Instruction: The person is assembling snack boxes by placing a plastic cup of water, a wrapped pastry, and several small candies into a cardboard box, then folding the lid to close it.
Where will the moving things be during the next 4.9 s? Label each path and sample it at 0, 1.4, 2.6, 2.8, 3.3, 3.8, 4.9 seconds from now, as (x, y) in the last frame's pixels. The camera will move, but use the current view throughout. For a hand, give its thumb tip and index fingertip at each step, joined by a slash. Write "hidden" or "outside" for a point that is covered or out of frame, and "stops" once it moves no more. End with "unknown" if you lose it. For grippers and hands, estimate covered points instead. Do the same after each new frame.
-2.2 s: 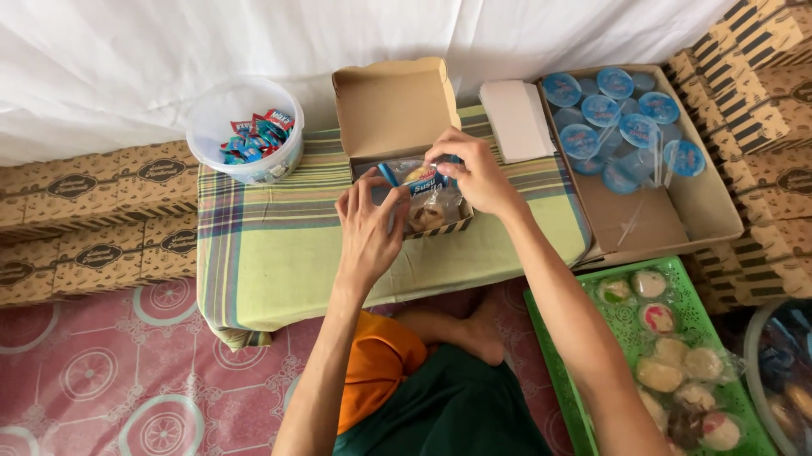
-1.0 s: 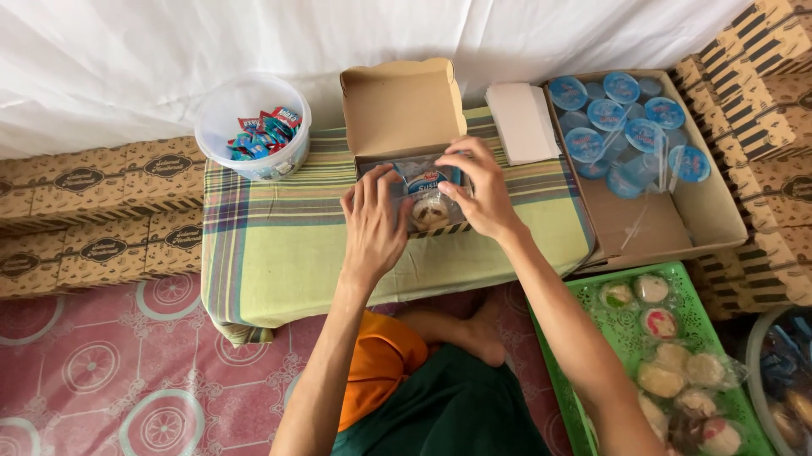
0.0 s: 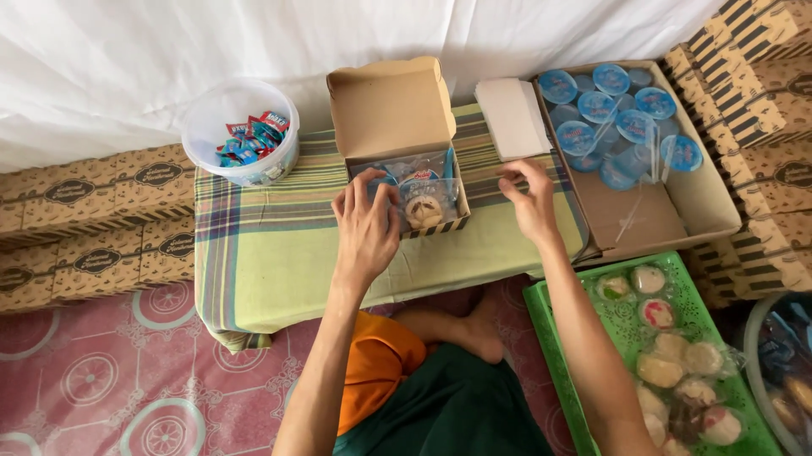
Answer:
small red and blue wrapped candy: hidden hidden (241, 120) (236, 120) (230, 103) (230, 102) (375, 183)
left hand: (393, 210)/(394, 207) (332, 183)/(331, 164) (252, 123)/(251, 117) (243, 135)/(249, 112) (245, 119)/(231, 108) (255, 119)/(244, 104) (375, 190)/(381, 177)

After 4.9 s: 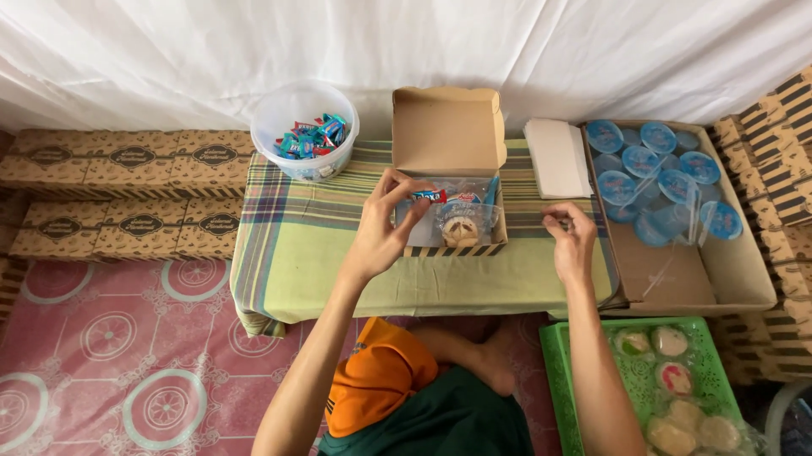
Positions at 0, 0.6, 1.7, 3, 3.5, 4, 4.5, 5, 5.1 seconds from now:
small red and blue wrapped candy: (429, 195) (454, 202) (438, 210) (437, 181) (451, 206) stops
left hand: (428, 201)/(436, 191) (437, 206)/(437, 222) (449, 219)/(451, 248) (437, 189)/(434, 205) (440, 202)/(441, 201) (444, 207)/(442, 204) (451, 200)/(445, 200) (432, 174)/(427, 170) (402, 154)/(392, 147)

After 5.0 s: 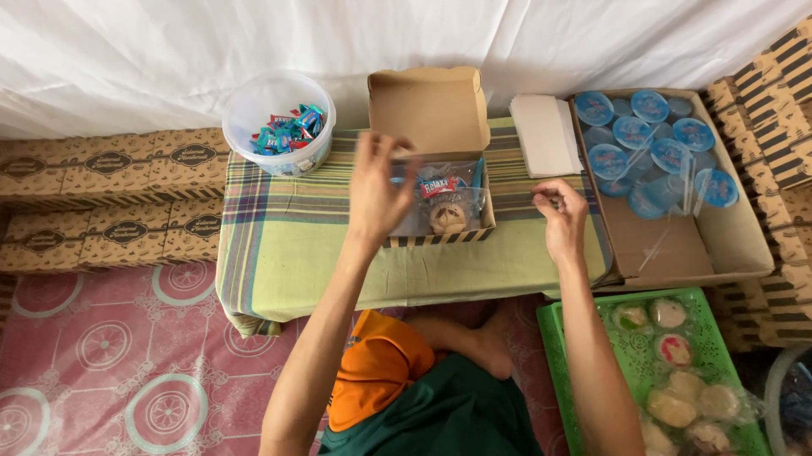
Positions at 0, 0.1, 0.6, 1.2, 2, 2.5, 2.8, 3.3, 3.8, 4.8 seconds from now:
patterned cardboard snack box: (434, 194) (434, 194) (435, 193) (435, 200) (433, 199) (431, 197) (431, 199) (432, 197) (428, 195) (329, 212)
left hand: (412, 159)/(407, 155) (381, 139)/(369, 133) (367, 161)/(367, 132) (359, 186)/(379, 166) (475, 243)/(477, 208) (472, 236)/(450, 188) (418, 219)/(406, 183) (395, 220)/(377, 199) (397, 222)/(376, 199) (334, 246)/(256, 258)
right hand: (535, 197)/(532, 191) (535, 198)/(531, 191) (534, 197)/(531, 191) (535, 199)/(531, 192) (534, 197)/(530, 191) (533, 198)/(528, 192) (532, 199)/(528, 191) (489, 199)/(489, 186) (462, 209)/(484, 174) (479, 211)/(466, 192)

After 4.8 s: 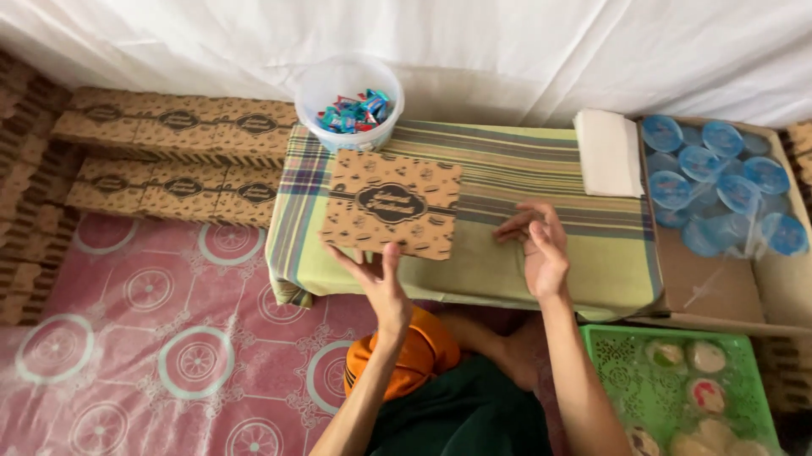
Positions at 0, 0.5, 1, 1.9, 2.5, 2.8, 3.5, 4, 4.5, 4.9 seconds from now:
patterned cardboard snack box: (392, 204) (185, 211) (180, 231) (145, 202) (106, 185) (96, 169) (83, 144) (81, 141) (108, 148) (108, 148)
left hand: (391, 238)/(313, 238) (193, 241)/(157, 248) (179, 245)/(155, 257) (210, 215)/(182, 217) (169, 203)/(145, 207) (149, 191)/(129, 197) (133, 187)/(113, 181) (127, 184)/(110, 182) (166, 189)/(128, 188) (295, 205)/(293, 211)
right hand: (536, 223)/(523, 204) (518, 234)/(509, 216) (510, 239)/(506, 220) (508, 238)/(506, 223) (506, 237)/(503, 222) (506, 236)/(502, 218) (508, 231)/(504, 215) (512, 232)/(509, 216) (512, 232)/(508, 217) (521, 233)/(508, 252)

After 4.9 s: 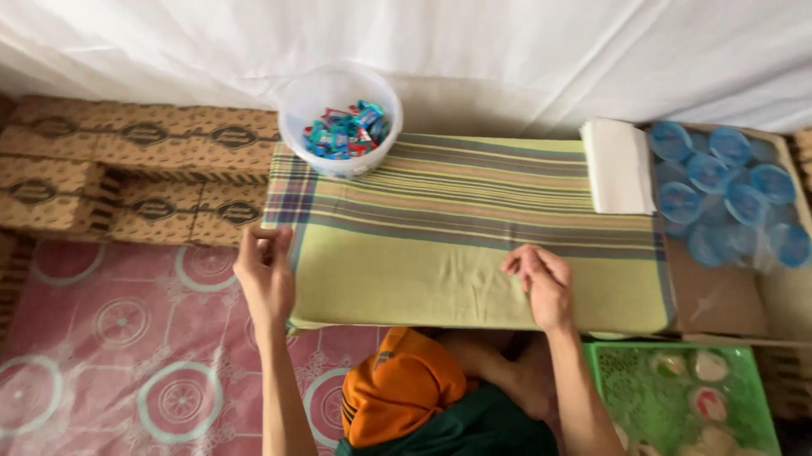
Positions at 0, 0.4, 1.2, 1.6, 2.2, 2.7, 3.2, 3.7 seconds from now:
patterned cardboard snack box: hidden hidden hidden hidden outside outside outside (803, 210)
left hand: (285, 230)/(283, 238) (514, 250)/(509, 209) (700, 280)/(710, 211) (687, 351)/(712, 308) (651, 358)/(684, 326) (628, 366)/(660, 339) (654, 361)/(675, 339) (648, 309)/(649, 264)
right hand: (527, 254)/(513, 274) (516, 261)/(511, 223) (701, 264)/(682, 209) (808, 264)/outside outside outside outside (700, 262)/(784, 242)

